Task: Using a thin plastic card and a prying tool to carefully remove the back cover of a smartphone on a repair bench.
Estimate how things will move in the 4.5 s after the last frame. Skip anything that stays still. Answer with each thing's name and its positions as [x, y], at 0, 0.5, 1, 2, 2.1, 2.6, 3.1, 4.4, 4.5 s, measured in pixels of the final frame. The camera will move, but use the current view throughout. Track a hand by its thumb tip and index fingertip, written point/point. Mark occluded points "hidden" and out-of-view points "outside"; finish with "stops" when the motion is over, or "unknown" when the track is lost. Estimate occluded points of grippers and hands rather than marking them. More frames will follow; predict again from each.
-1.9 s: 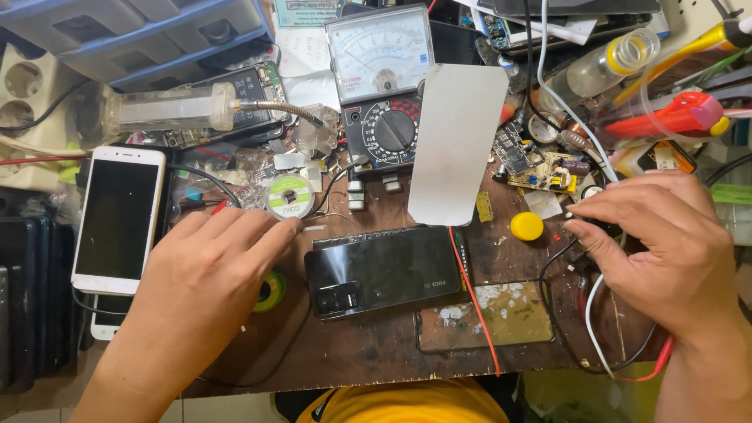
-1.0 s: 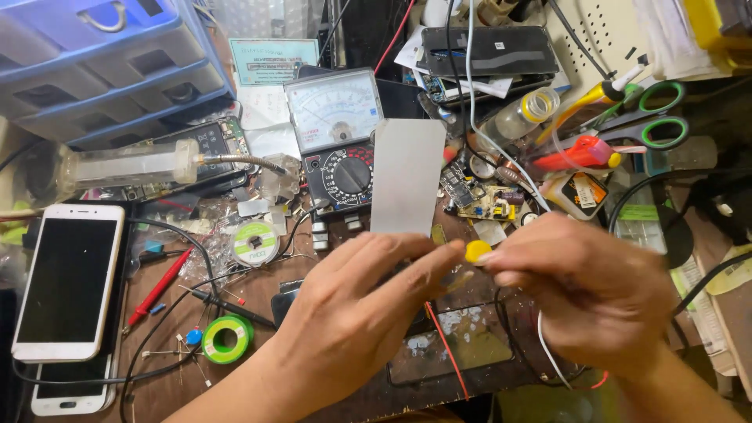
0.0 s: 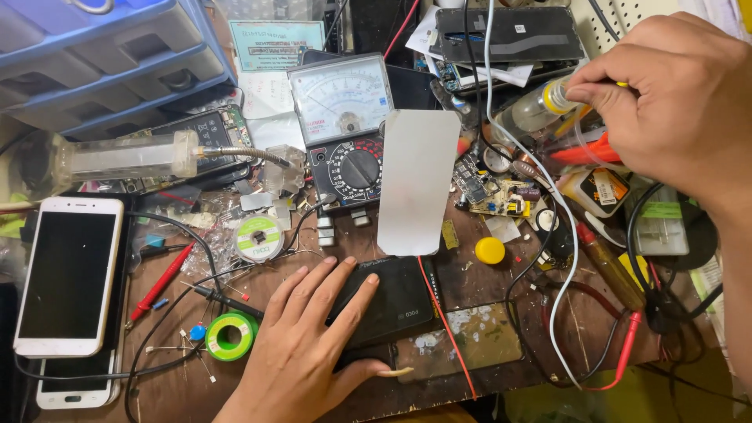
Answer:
white plastic card: [417, 183] [417, 183] [417, 183] [417, 183] [417, 183] [417, 183] [417, 183] [449, 175] [455, 172]
flat metal prying tool: [582, 94] [617, 82] [551, 198] [471, 239] [477, 237] [560, 230] [533, 239] [540, 252] [540, 252]
left hand: [393, 366]/[376, 278] [390, 354]/[370, 276] [388, 350]/[369, 274] [389, 345]/[371, 272] [389, 345]/[371, 272] [391, 359]/[374, 276] [412, 333]/[380, 255] [417, 328]/[376, 260] [417, 325]/[377, 259]
right hand: [575, 74]/[577, 79] [616, 61]/[615, 67] [598, 216]/[578, 195] [488, 230]/[486, 231] [499, 234]/[498, 230] [597, 244]/[598, 245] [547, 260]/[551, 250] [421, 249]/[413, 232] [420, 246]/[476, 268]

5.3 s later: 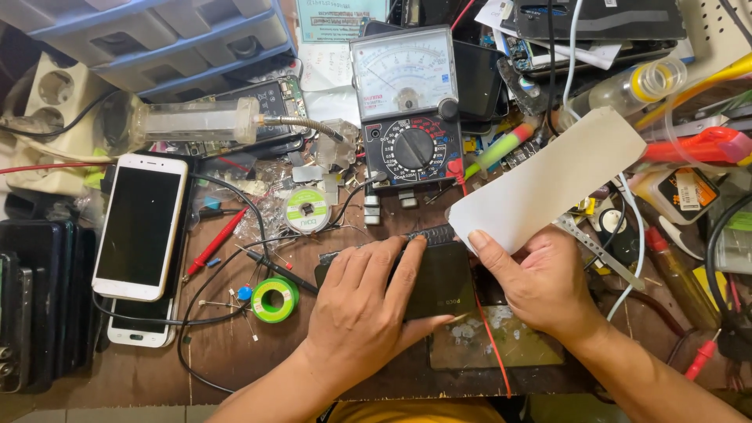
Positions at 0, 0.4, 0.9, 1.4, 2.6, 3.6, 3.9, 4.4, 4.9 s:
white plastic card: [546, 182] [519, 173] [507, 158] [545, 177] [529, 179] [542, 187] [518, 172] [551, 192] [535, 183]
right hand: [474, 236]/[466, 222] [469, 237]/[461, 233] [459, 233]/[457, 226] [476, 246]/[469, 250] [471, 246]/[469, 263] [473, 252]/[469, 258] [466, 239]/[471, 269] [476, 256]/[473, 272] [469, 243]/[465, 258]

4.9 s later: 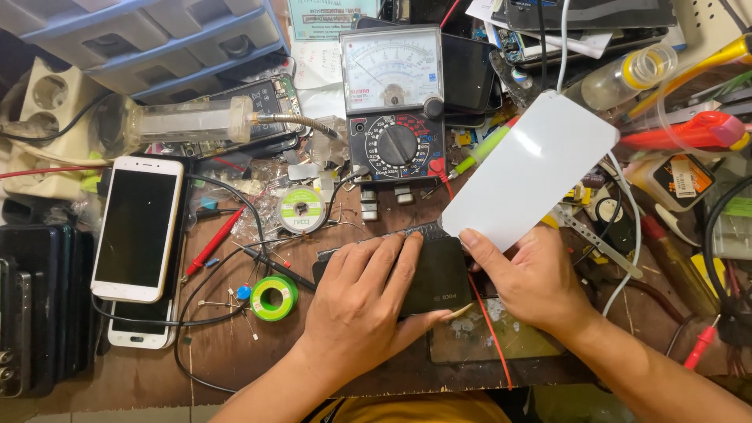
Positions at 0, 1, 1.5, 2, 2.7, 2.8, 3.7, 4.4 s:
white plastic card: [530, 173] [553, 178] [549, 186] [532, 163] [573, 202] [573, 200] [529, 165] [548, 184]
right hand: [467, 235]/[463, 251] [471, 242]/[469, 251] [471, 240]/[468, 247] [462, 232]/[461, 244] [473, 248]/[465, 237] [475, 247]/[469, 237] [457, 238]/[477, 276] [462, 254]/[529, 279]

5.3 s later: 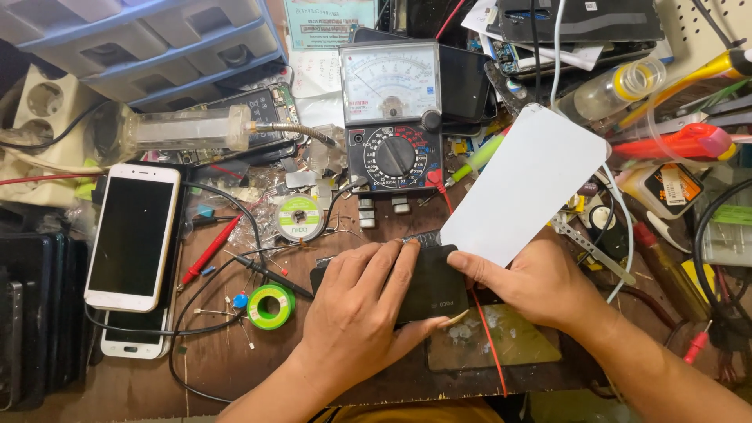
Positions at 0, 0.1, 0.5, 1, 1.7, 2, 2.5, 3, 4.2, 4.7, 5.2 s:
black POCO smartphone: [390, 288] [390, 286] [391, 285] [393, 304] [387, 291] [393, 293] [402, 275] stops
red multimeter test lead: [488, 333] [488, 333] [488, 333] [617, 339] [687, 283] [724, 184] [529, 331] [570, 301] [244, 198] [416, 225] [400, 245]
left hand: [451, 318]/[413, 246] [449, 316]/[412, 244] [447, 316]/[410, 238] [447, 352]/[429, 268] [441, 332]/[427, 253] [434, 341]/[437, 261] [456, 328]/[433, 233] [408, 232]/[397, 204] [240, 186]/[278, 168] [402, 294]/[397, 253] [396, 289]/[387, 260]
right hand: [459, 257]/[464, 244] [465, 256]/[474, 265] [476, 360]/[509, 344] [629, 264]/[624, 272] [729, 336]/[624, 359] outside/[695, 159] outside/[502, 388] [578, 368]/[561, 364] [511, 316]/[507, 291] [599, 264]/[587, 242] [733, 230]/[698, 190]

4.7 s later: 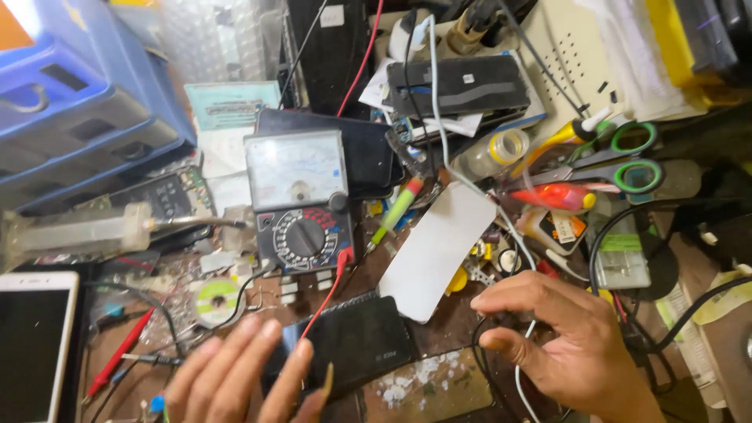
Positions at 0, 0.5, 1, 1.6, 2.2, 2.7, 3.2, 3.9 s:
analog multimeter: [302, 203] [302, 203] [302, 203] [302, 203] [302, 203] [298, 160] [271, 140] [270, 149]
red multimeter test lead: [308, 331] [324, 326] outside [90, 204] [65, 206] [45, 194] [18, 205] [17, 199]
left hand: [317, 385]/[309, 343] [333, 358]/[321, 329] outside [76, 188]/[16, 240] [69, 237]/[59, 229] [86, 250]/[62, 228] [69, 261]/[47, 247] [364, 413]/[327, 349]
right hand: [490, 334]/[483, 308] [565, 318]/[544, 274] [559, 359]/[537, 311] [502, 365]/[486, 326] [333, 320]/[273, 164] [348, 240]/[250, 101] [302, 230]/[228, 108] [448, 292]/[469, 277]

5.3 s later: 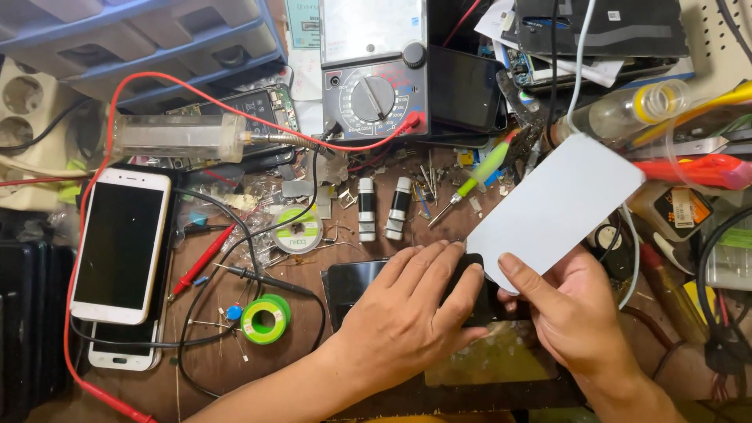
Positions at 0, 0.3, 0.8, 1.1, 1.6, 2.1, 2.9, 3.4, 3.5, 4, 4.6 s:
white plastic card: [553, 214] [563, 214] [562, 207] [564, 215] [571, 224] [575, 230] [572, 243] [565, 232] [561, 230] [572, 259] [569, 227]
left hand: [496, 326]/[476, 268] [474, 339]/[483, 263] [479, 322]/[464, 268] [476, 324]/[457, 265] [477, 325]/[451, 270] [476, 325]/[451, 274] stops
right hand: [505, 259]/[505, 241] [502, 266]/[497, 257] [490, 261]/[493, 263] [489, 265]/[491, 276] [493, 276]/[496, 297] [495, 278]/[495, 303] [494, 284]/[492, 292] [492, 274]/[495, 304] [491, 270]/[489, 290] [490, 288]/[492, 311] [491, 277]/[490, 290]

